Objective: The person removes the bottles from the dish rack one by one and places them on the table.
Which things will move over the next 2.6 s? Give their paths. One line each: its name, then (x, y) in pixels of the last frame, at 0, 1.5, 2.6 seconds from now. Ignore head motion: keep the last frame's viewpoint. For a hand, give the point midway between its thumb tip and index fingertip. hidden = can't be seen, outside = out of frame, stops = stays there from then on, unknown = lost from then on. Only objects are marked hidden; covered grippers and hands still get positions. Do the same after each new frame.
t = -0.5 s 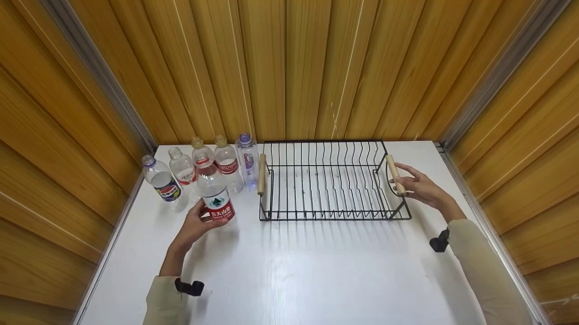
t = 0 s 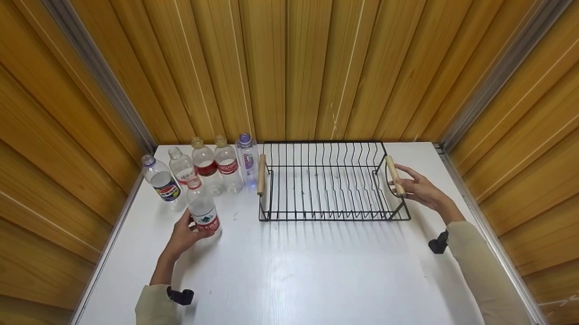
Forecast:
clear water bottle with red cap and red-and-white label with green logo: (203, 209) (138, 201) (141, 193)
left hand: (212, 221) (148, 214) (154, 209)

